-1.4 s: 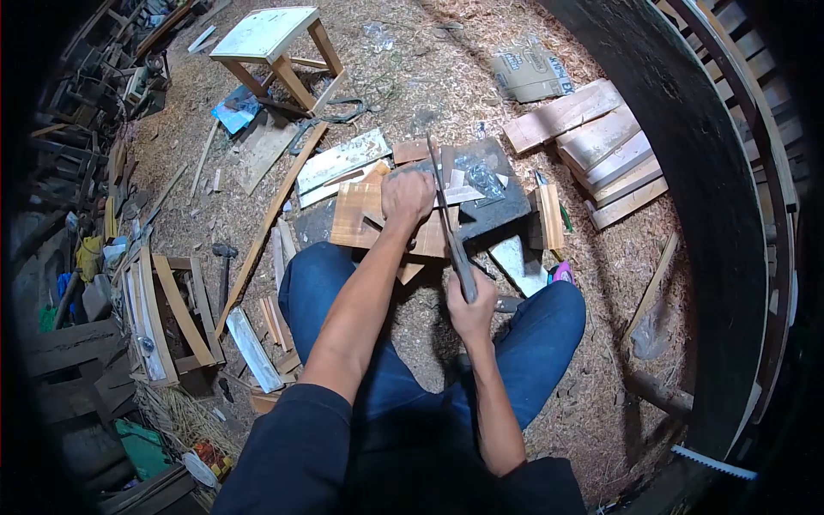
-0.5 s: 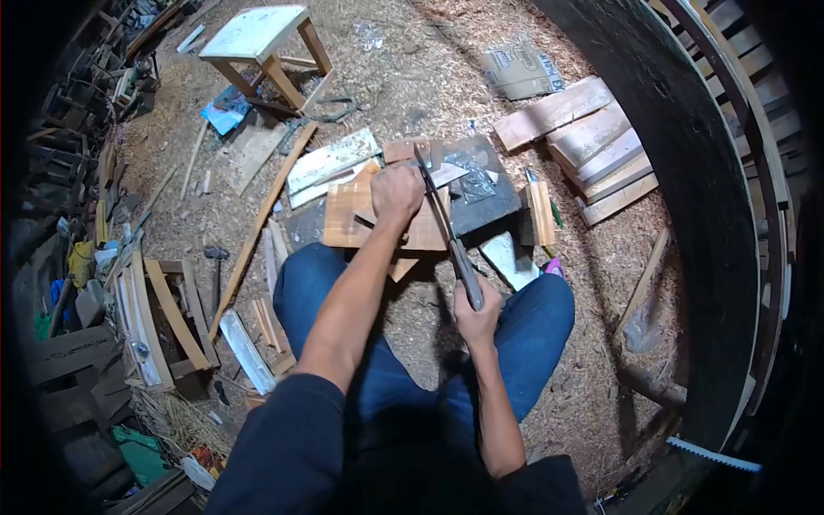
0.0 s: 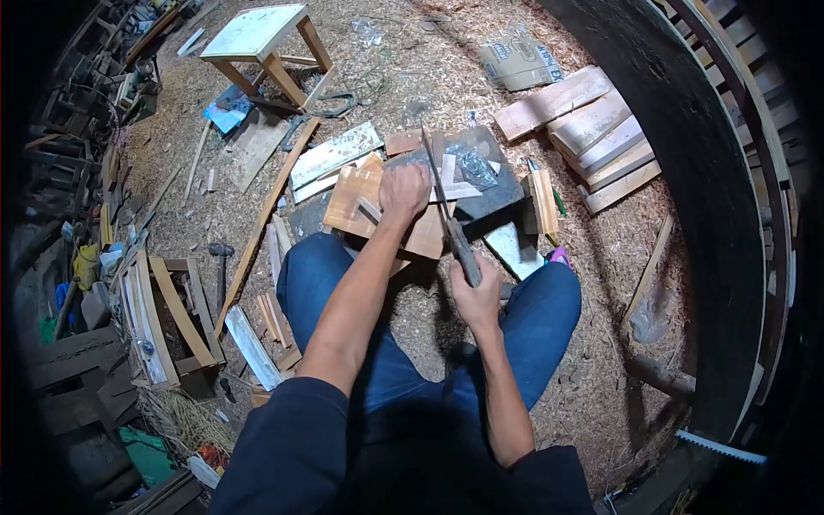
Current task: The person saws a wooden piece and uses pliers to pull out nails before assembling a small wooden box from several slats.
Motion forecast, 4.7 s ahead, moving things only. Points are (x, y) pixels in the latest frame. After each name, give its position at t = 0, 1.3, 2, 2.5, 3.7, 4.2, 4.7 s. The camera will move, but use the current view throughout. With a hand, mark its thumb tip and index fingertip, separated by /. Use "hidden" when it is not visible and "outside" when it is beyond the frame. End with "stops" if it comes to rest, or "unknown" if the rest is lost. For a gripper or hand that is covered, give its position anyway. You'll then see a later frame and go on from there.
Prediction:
hand saw with dark handle: (444, 212) (446, 211) (422, 192) (418, 190) (418, 190) (485, 168) (488, 173)
wide orange-brown wooden block: (379, 214) (379, 214) (379, 214) (373, 211) (383, 216) (397, 215) (395, 213)
short pale wooden slat: (431, 196) (422, 199) (356, 197) (353, 208) (395, 193) (409, 189) (411, 190)
left hand: (426, 166)/(418, 188) (415, 168)/(409, 167) (345, 210)/(343, 194) (343, 222)/(341, 201) (399, 207)/(393, 194) (417, 202)/(402, 185) (416, 200)/(399, 189)
right hand: (457, 261)/(465, 273) (450, 268)/(458, 274) (428, 249)/(446, 242) (389, 243)/(402, 230) (419, 245)/(429, 229) (474, 210)/(476, 198) (470, 198)/(477, 194)

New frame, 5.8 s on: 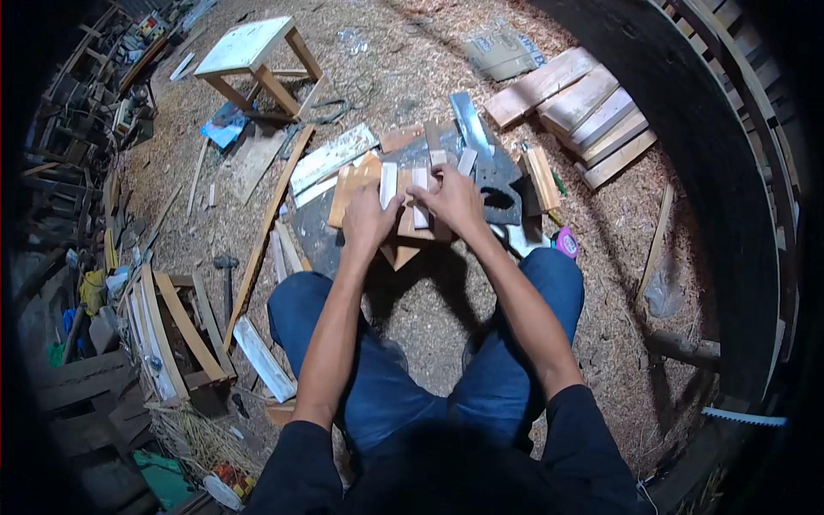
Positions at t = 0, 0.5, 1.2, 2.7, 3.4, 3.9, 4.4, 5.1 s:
wide orange-brown wooden block: (386, 206) (386, 206) (386, 206) (362, 214) stops
short pale wooden slat: (388, 185) (394, 192) (398, 186) (359, 197) (364, 204) stops
short pale wooden slat: (420, 197) (425, 196) (415, 194) (372, 200) (379, 203) stops
short pale wooden slat: hidden hidden hidden (438, 168) (409, 201) (408, 204) (409, 206) (394, 185)
short tan wooden slat: (439, 164) (439, 164) (439, 164) (438, 168) (417, 197) (416, 200) (415, 208) (410, 196)
left hand: (400, 199)/(380, 190) (447, 220)/(424, 199) (415, 213)/(386, 175) (373, 216)/(347, 195) (332, 210)/(310, 201) (345, 225)/(318, 216) (369, 219)/(352, 202) (356, 192)/(345, 182)
right hand: (413, 191)/(437, 174) (520, 211)/(525, 204) (495, 200)/(501, 195) (445, 191)/(455, 186) (429, 217)/(431, 215) (427, 218)/(429, 218) (426, 224)/(440, 216) (413, 220)/(426, 210)

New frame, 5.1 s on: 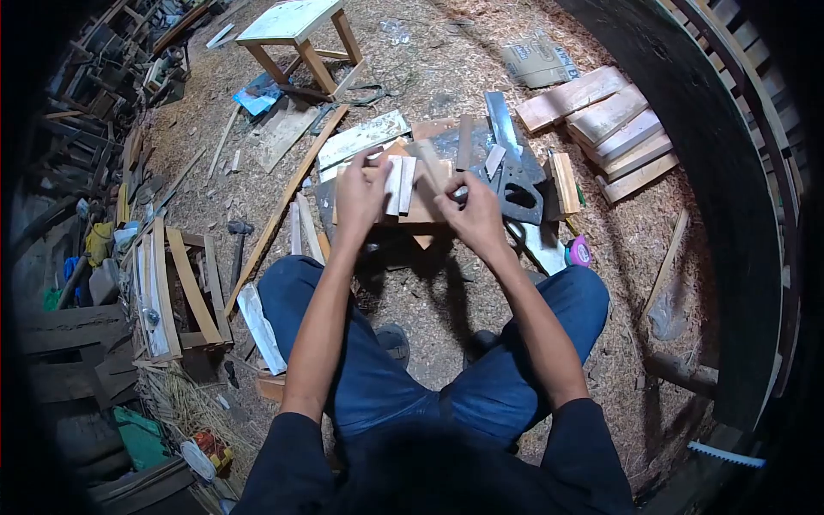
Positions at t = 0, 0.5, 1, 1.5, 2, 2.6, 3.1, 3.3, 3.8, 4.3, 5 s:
short pale wooden slat: (426, 165) (373, 175) (380, 183) stops
short tan wooden slat: (440, 178) (437, 183) (432, 183) (428, 173) (432, 196) (394, 182) (327, 146) (307, 128) (320, 114) (346, 115) (329, 112)
left hand: (390, 164)/(379, 155) (380, 185)/(368, 178) (379, 196)/(362, 174) (355, 188)/(349, 175) (411, 177)/(412, 174) (328, 200)/(329, 181) (158, 206)/(169, 181) (150, 168)/(164, 150) (215, 75)/(227, 66) (260, 47)/(273, 43) (291, 31)/(309, 27)
right hand: (442, 199)/(455, 192) (439, 205)/(457, 188) (432, 204)/(447, 185) (430, 193)/(445, 175) (438, 220)/(452, 178) (390, 204)/(413, 173) (287, 164)/(334, 129) (258, 139)/(305, 110) (278, 97)/(308, 104) (311, 77)/(334, 99) (309, 60)/(305, 88)

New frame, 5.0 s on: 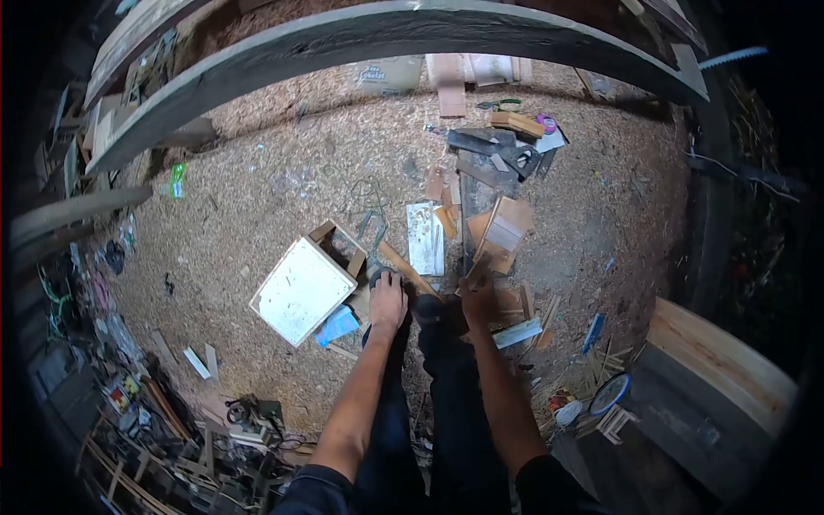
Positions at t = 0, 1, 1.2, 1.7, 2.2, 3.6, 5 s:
short tan wooden slat: (479, 268) (500, 239) stops
short tan wooden slat: hidden (452, 207) (452, 207) (447, 197) (469, 220) (592, 241) (583, 210)
left hand: (402, 293)/(398, 277) (442, 213)/(440, 198) (441, 196)/(442, 181) (447, 181)/(449, 168) (448, 206)/(450, 204) (557, 246)/(546, 241) (577, 238)/(563, 238)
right hand: (463, 279)/(479, 282) (494, 231)/(505, 232) (453, 216)/(457, 214) (447, 198)/(454, 203) (475, 232)/(471, 236) (593, 239)/(591, 230) (576, 197)/(570, 187)

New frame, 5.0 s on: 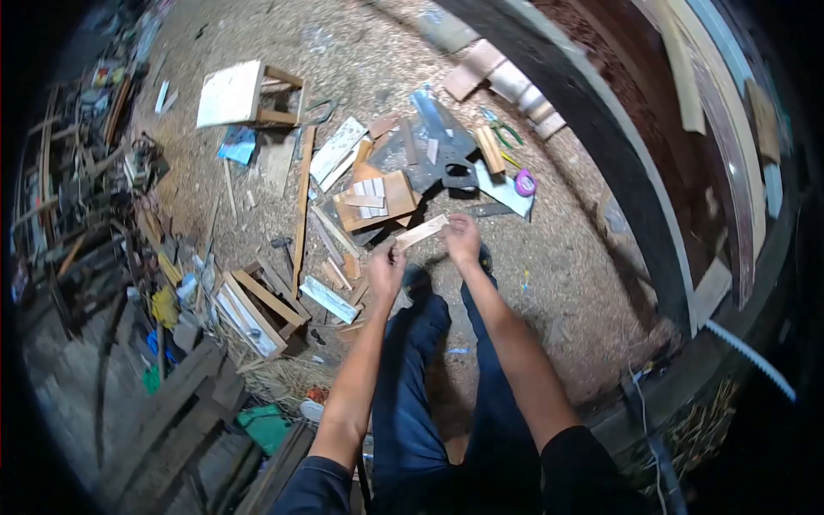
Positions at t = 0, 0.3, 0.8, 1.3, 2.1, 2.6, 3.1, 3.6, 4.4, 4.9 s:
short tan wooden slat: (364, 201) (364, 201) (368, 202) (349, 197) (362, 196) (378, 208) (398, 198) (454, 175) (482, 128) (470, 134)
short tan wooden slat: (422, 232) (429, 193) (412, 178) hidden hidden hidden hidden hidden (418, 179) (418, 179)
left hand: (399, 254)/(390, 239) (377, 222)/(375, 217) (361, 210)/(359, 195) (356, 206)/(344, 205) (364, 212)/(362, 201) (372, 211)/(379, 213) (397, 211)/(395, 196) (456, 191)/(450, 176) (486, 140)/(476, 129) (472, 144)/(464, 132)
right hand: (444, 228)/(451, 217) (440, 174)/(439, 170) (406, 164)/(400, 158) (387, 199)/(386, 195) (382, 206)/(380, 197) (382, 198)/(383, 189) (400, 188)/(401, 184) (474, 172)/(477, 166) (508, 139)/(512, 130) (500, 138)/(510, 123)

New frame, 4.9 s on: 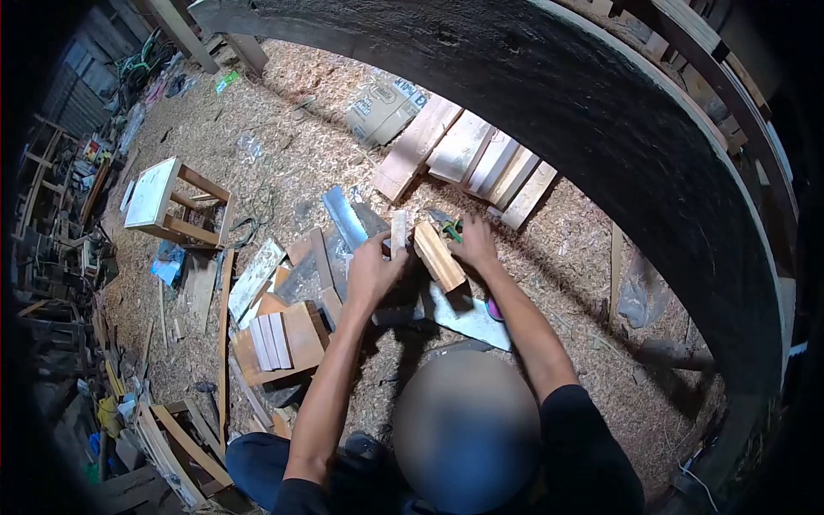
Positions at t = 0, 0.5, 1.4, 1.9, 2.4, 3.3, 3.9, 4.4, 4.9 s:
short tan wooden slat: (399, 234) (306, 304) (258, 357) (299, 337) (299, 342) (297, 346) (300, 345) (280, 356) (267, 364)
green-handled pliers: (447, 225) (370, 248) (286, 332) (334, 330) (325, 336) (328, 341) (329, 322) (318, 348) (316, 357)
left hand: (400, 248)/(390, 234) (297, 318)/(313, 305) (258, 373)/(251, 348) (290, 347)/(283, 331) (305, 350)/(295, 339) (303, 358)/(295, 346) (301, 357)/(291, 346) (278, 360)/(277, 344) (263, 362)/(268, 345)
right hand: (454, 242)/(465, 218) (390, 284)/(382, 258) (288, 361)/(292, 337) (346, 351)/(344, 321) (333, 355)/(334, 328) (343, 361)/(340, 336) (336, 347)/(336, 319) (332, 376)/(316, 340) (330, 384)/(313, 361)

